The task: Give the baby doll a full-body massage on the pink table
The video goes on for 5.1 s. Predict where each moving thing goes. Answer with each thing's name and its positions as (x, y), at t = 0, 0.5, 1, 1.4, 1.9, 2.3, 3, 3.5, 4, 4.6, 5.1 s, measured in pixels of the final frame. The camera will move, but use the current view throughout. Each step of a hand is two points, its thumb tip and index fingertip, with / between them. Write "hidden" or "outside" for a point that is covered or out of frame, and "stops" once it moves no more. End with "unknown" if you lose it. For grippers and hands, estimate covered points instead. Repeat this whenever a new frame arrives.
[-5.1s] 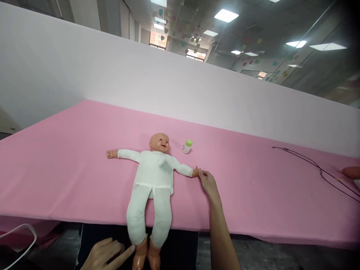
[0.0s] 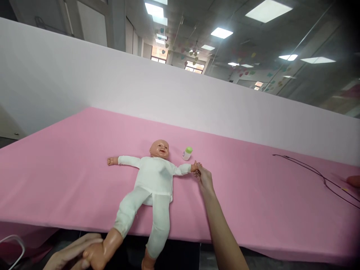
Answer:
right hand: (197, 160)/(195, 165) (187, 161)/(184, 166) (187, 161)/(183, 165) (196, 161)/(195, 167) (198, 190)/(197, 196) (173, 261)/(156, 238) outside/(190, 234) (166, 199)/(168, 189) (165, 234)/(166, 211) outside/(167, 258) (168, 216)/(168, 198)

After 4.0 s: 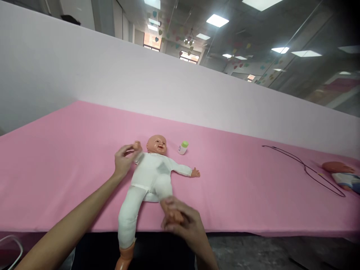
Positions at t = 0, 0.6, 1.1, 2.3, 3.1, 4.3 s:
left hand: (139, 151)/(137, 148) (126, 143)/(127, 144) (146, 157)/(146, 153) (136, 149)/(135, 149) (141, 155)/(141, 153) (126, 146)/(120, 140)
right hand: (163, 229)/(164, 207) outside/(166, 253) (165, 212)/(165, 194) (163, 243)/(159, 219) (161, 227)/(159, 206) outside/(166, 249)

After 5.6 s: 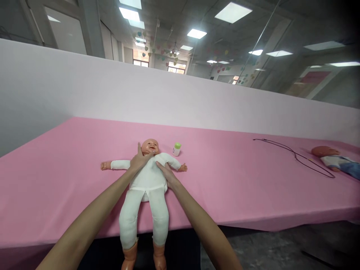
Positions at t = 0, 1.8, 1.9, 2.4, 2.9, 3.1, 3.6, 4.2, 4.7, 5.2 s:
baby doll in white outfit: (148, 181) (150, 202) (149, 199) (149, 181) stops
left hand: (155, 151)/(139, 144) (133, 155)/(142, 155) (134, 155)/(142, 155) unknown
right hand: (158, 161)/(157, 160) (169, 162)/(173, 148) (167, 162)/(170, 147) (156, 160)/(159, 150) (165, 163)/(163, 171) (156, 165)/(157, 156) (167, 170)/(168, 161) (182, 150)/(179, 142) (166, 148)/(169, 138) (134, 166)/(144, 142)

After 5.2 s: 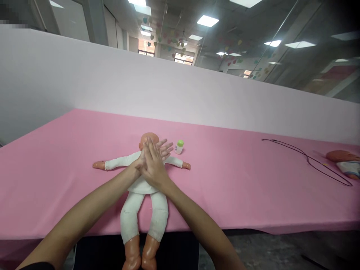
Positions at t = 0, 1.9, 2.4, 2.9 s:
left hand: (152, 138)/(162, 134) (142, 170)/(143, 177) (142, 174)/(143, 181) unknown
right hand: (132, 164)/(144, 138) (152, 170)/(151, 175) (153, 174)/(150, 177) (152, 184)/(150, 188)

